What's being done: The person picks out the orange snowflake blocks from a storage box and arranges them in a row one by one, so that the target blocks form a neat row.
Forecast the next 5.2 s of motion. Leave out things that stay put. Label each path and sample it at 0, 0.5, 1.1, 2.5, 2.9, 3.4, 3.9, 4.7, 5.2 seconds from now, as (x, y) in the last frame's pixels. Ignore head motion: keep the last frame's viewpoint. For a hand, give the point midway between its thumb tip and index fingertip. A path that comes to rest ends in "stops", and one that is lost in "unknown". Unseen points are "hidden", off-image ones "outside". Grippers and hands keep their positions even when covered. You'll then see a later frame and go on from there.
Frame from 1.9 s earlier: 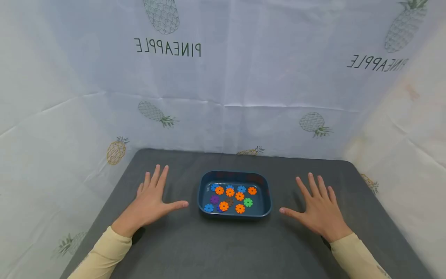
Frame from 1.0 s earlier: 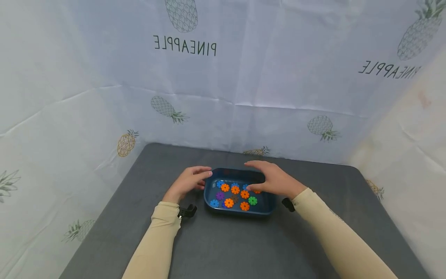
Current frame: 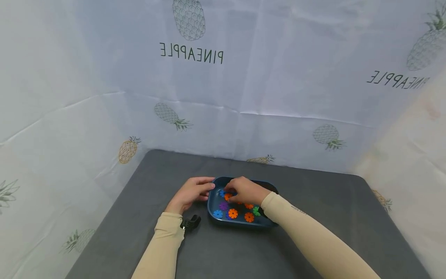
orange snowflake block: (229, 198) (229, 196) (232, 193) (281, 201) (280, 201) (281, 203) stops
left hand: (215, 184) (215, 184) (214, 184) (206, 181) stops
right hand: (224, 199) (225, 200) (228, 197) (279, 203) (279, 203) (279, 205) (277, 197) (253, 199) (250, 199)

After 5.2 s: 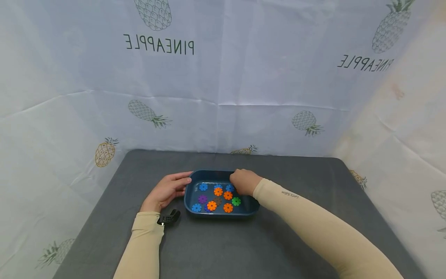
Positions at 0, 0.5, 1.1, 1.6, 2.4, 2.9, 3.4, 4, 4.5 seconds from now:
orange snowflake block: hidden hidden hidden (237, 181) (247, 177) (267, 181) (273, 189) stops
right hand: (235, 190) (233, 189) (235, 191) (236, 187) (246, 179) (267, 182) (272, 190) stops

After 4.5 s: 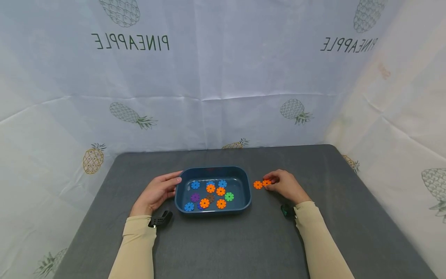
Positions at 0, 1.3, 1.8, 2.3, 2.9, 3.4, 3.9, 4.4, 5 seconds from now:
orange snowflake block: (221, 204) (221, 204) (221, 204) (221, 204) (219, 204) (217, 197) (218, 182) (228, 178) (265, 176)
right hand: (266, 184) (239, 175) (216, 196) (217, 207) (217, 206) (217, 201) (214, 189) (226, 182) (264, 178)

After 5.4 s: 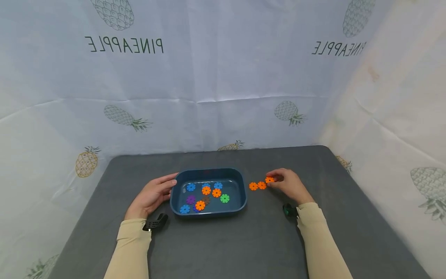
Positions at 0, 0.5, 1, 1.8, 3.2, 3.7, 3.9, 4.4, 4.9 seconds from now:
orange snowflake block: (217, 193) (217, 193) (217, 193) (217, 193) (217, 193) (216, 193) (215, 193) (215, 191) (218, 177)
right hand: (269, 182) (270, 184) (269, 185) (268, 182) (212, 192) (214, 197) (213, 196) (213, 195) (216, 183)

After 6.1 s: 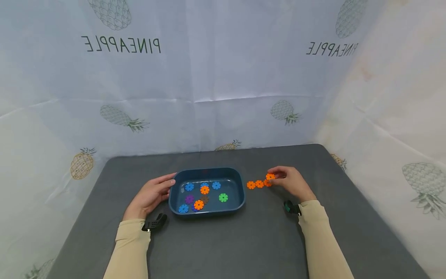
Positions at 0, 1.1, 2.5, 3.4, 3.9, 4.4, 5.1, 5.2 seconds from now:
orange snowflake block: (204, 190) (204, 190) (204, 190) (203, 190) (202, 187) (208, 178) (251, 172) (258, 173)
right hand: (270, 178) (275, 182) (220, 174) (200, 193) (200, 192) (207, 181) (250, 174) (257, 174)

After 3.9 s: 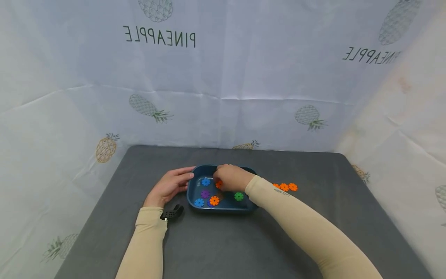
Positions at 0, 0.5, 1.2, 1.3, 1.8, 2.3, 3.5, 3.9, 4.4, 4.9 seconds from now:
orange snowflake block: (220, 184) (227, 176) (270, 175) (277, 176) (298, 181) (301, 185) hidden (302, 187) stops
right hand: (217, 188) (226, 179) (270, 176) (276, 177) (298, 183) (301, 186) (255, 174) (227, 186) (211, 201) (210, 204)

